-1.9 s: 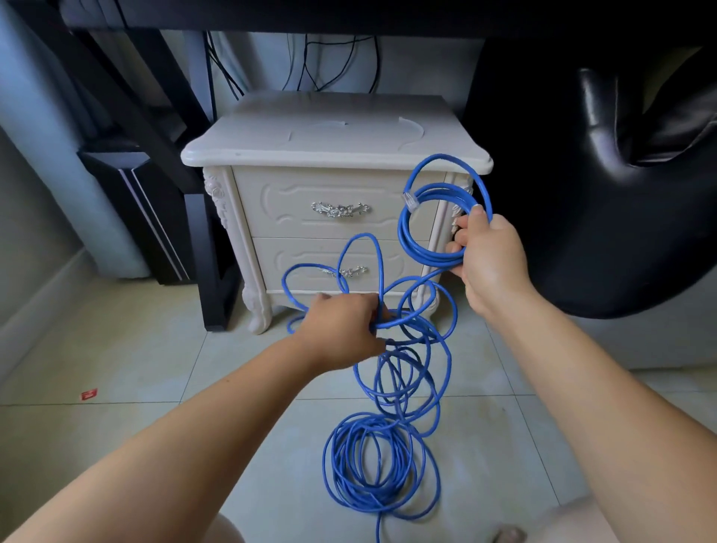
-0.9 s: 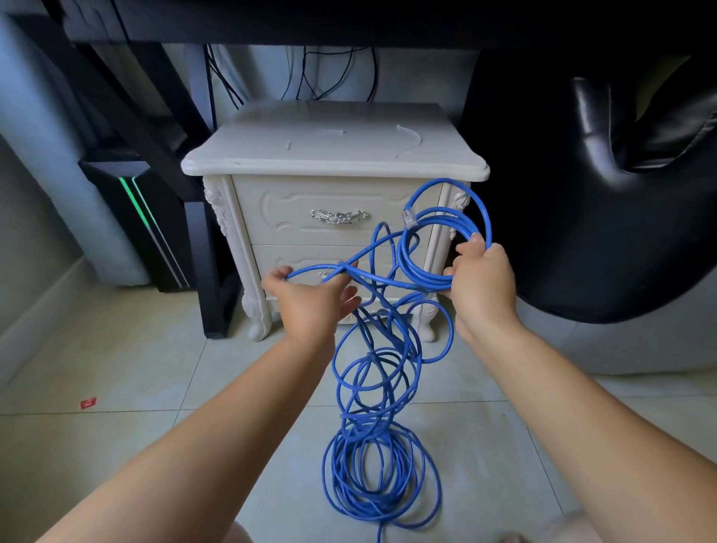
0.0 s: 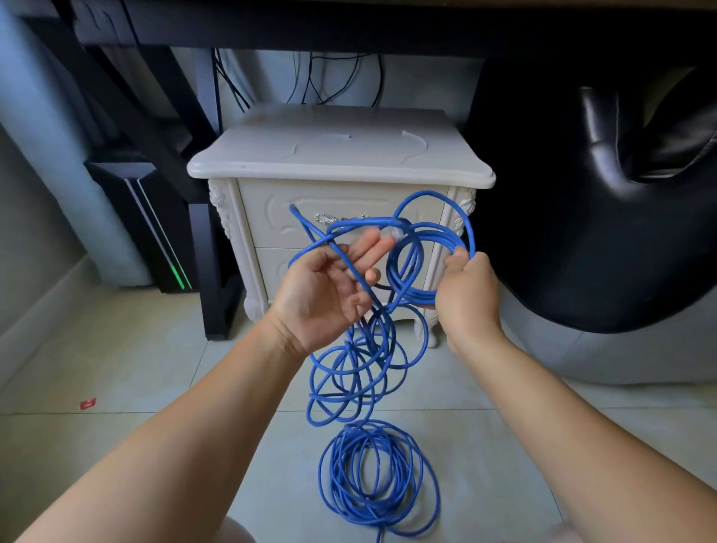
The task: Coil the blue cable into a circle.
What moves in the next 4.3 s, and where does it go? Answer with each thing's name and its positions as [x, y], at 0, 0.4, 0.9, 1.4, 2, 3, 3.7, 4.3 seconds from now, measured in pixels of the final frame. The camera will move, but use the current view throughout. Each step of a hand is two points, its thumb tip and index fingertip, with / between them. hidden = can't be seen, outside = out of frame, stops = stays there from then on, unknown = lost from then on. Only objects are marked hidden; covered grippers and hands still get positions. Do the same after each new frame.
blue cable: [375, 353] [375, 358] [374, 366] [366, 367] [384, 377] [383, 374] [367, 373] [368, 379]
left hand: [353, 254]/[383, 237] [375, 261]/[377, 233] [371, 266]/[373, 265] [354, 262]/[363, 264] [354, 263]/[369, 266] [347, 247]/[362, 262] [356, 231]/[347, 267] [320, 218]/[337, 244]
right hand: [467, 247]/[450, 259] [445, 256]/[436, 272] [398, 272]/[379, 281] [343, 317]/[360, 271] [427, 297]/[428, 310] [370, 258]/[368, 272] [361, 267]/[357, 272] [366, 273]/[359, 273]

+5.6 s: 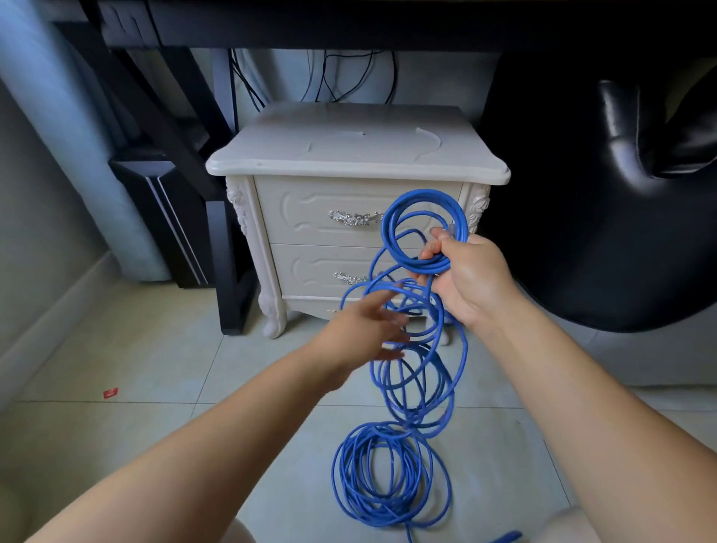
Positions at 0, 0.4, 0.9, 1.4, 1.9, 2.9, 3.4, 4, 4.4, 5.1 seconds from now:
blue cable: [412, 353] [401, 351] [390, 368] [388, 371] [388, 373] [380, 379] [371, 369] [374, 372] [379, 380] [368, 371]
left hand: [398, 329]/[409, 297] [395, 279]/[402, 268] [393, 267]/[396, 282] [379, 264]/[377, 284] [363, 241]/[362, 261] [386, 246]/[373, 275] [318, 204]/[332, 244] [338, 246]/[367, 250] [368, 227]/[384, 260] [338, 218]/[338, 242]
right hand: [435, 234]/[427, 231] [438, 241]/[430, 246] [402, 278]/[392, 283] [392, 284]/[376, 274] [378, 252]/[370, 262] [363, 271]/[356, 224] [381, 270]/[371, 273] [404, 218]/[388, 241] [387, 221]/[377, 255] [378, 255]/[371, 274]

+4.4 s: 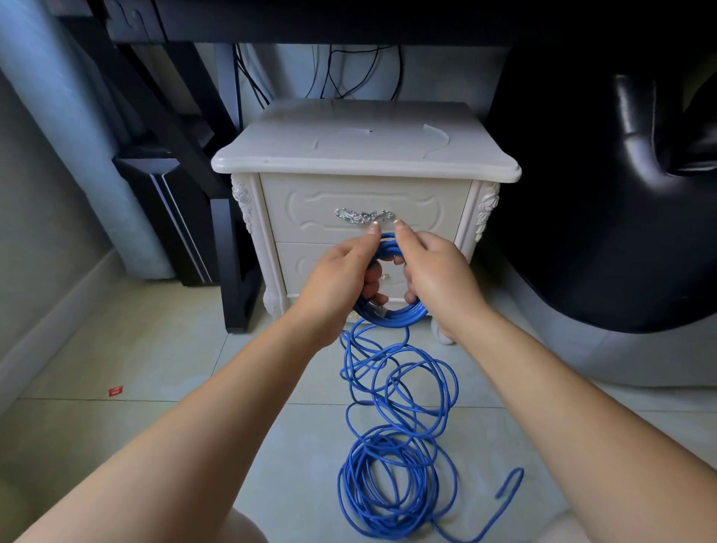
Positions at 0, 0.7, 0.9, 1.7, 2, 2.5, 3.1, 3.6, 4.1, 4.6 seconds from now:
blue cable: [390, 383] [379, 373] [377, 375] [386, 382] [379, 383] [372, 390] [367, 394] [372, 403] [373, 396] [404, 397]
left hand: [379, 226]/[395, 260] [348, 218]/[348, 241] [356, 222]/[363, 247] [393, 223]/[391, 260] [373, 219]/[369, 252] [333, 228]/[343, 253] [335, 244]/[347, 263] [349, 246]/[359, 271] [347, 226]/[360, 262] [400, 230]/[401, 260]
right hand: [398, 220]/[387, 255] [390, 255]/[382, 275] [413, 223]/[407, 241] [394, 217]/[394, 242] [406, 212]/[379, 239] [390, 288]/[376, 271] [387, 272]/[367, 263] [374, 261]/[369, 260] [394, 260]/[390, 261] [405, 208]/[398, 240]

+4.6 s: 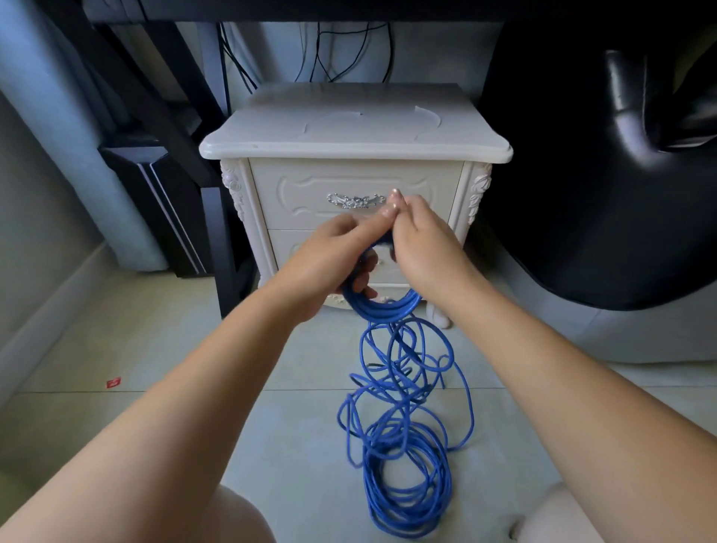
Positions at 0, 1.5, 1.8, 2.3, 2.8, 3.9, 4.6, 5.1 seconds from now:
blue cable: [398, 375] [398, 358] [398, 372] [384, 371] [367, 362] [387, 358] [385, 350] [398, 342]
left hand: [390, 209]/[393, 240] [380, 285]/[391, 280] [383, 265]/[399, 252] [379, 259]/[382, 277] [353, 231]/[362, 241] [375, 233]/[359, 246] [365, 221]/[369, 232] [366, 286]/[365, 301]
right hand: [395, 188]/[389, 221] [448, 203]/[445, 220] [422, 249]/[424, 267] [357, 290]/[361, 282] [395, 254]/[395, 240] [364, 240]/[366, 242] [407, 190]/[408, 211] [441, 178]/[441, 200]

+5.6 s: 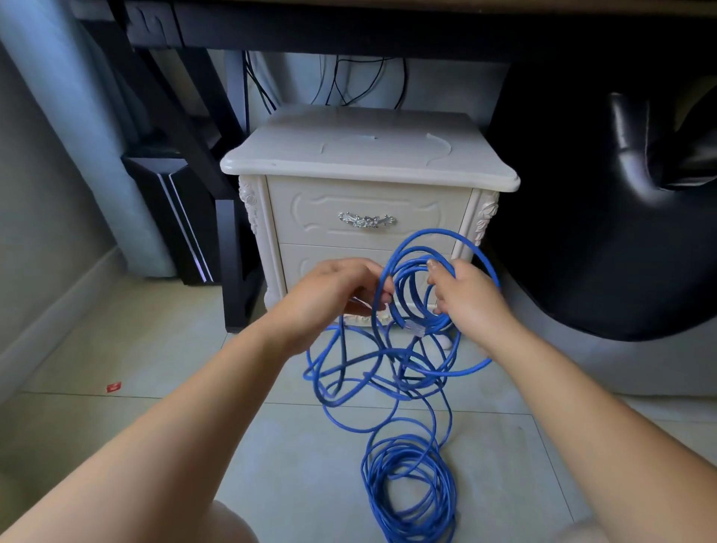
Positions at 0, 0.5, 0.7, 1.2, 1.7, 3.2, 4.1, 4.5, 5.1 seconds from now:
blue cable: [406, 364] [401, 372] [397, 372] [370, 365] [389, 366] [377, 384] [370, 391] [374, 384] [403, 398]
left hand: [369, 281]/[392, 292] [381, 296]/[401, 240] [370, 276]/[385, 259] [334, 248]/[349, 245] [367, 246]/[373, 248] [348, 242]/[360, 278] [355, 247]/[367, 273] [353, 232]/[363, 272] [410, 251]/[414, 272]
right hand: [429, 258]/[429, 283] [383, 276]/[393, 294] [379, 273]/[374, 284] [420, 260]/[415, 244] [384, 257]/[393, 261] [397, 284]/[373, 277] [367, 281]/[356, 283] [388, 277]/[400, 282] [407, 225]/[388, 239]

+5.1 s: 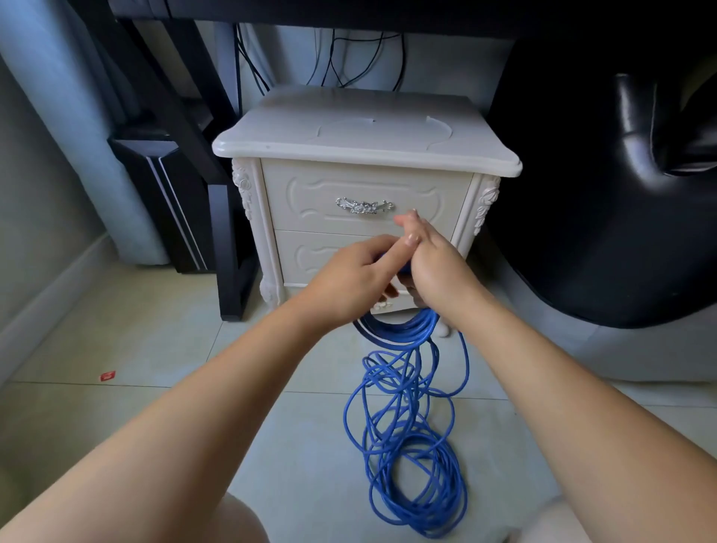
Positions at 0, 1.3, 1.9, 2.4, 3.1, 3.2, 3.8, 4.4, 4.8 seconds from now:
blue cable: [403, 386] [425, 358] [425, 359] [414, 354] [426, 353] [424, 353] [440, 341] [412, 352] [404, 347]
left hand: [412, 236]/[416, 258] [396, 245]/[390, 254] [403, 225]/[377, 253] [372, 207]/[383, 251] [397, 203]/[392, 245] [394, 202]/[390, 246] [421, 301]/[427, 300] [377, 268]/[388, 260] [383, 282]/[399, 270]
right hand: [409, 209]/[388, 224] [398, 232]/[410, 244] [381, 261]/[393, 252] [402, 245]/[405, 252] [386, 258]/[393, 258] [384, 259]/[387, 264] [451, 231]/[462, 239] [465, 246]/[467, 251] [457, 258]/[455, 264]

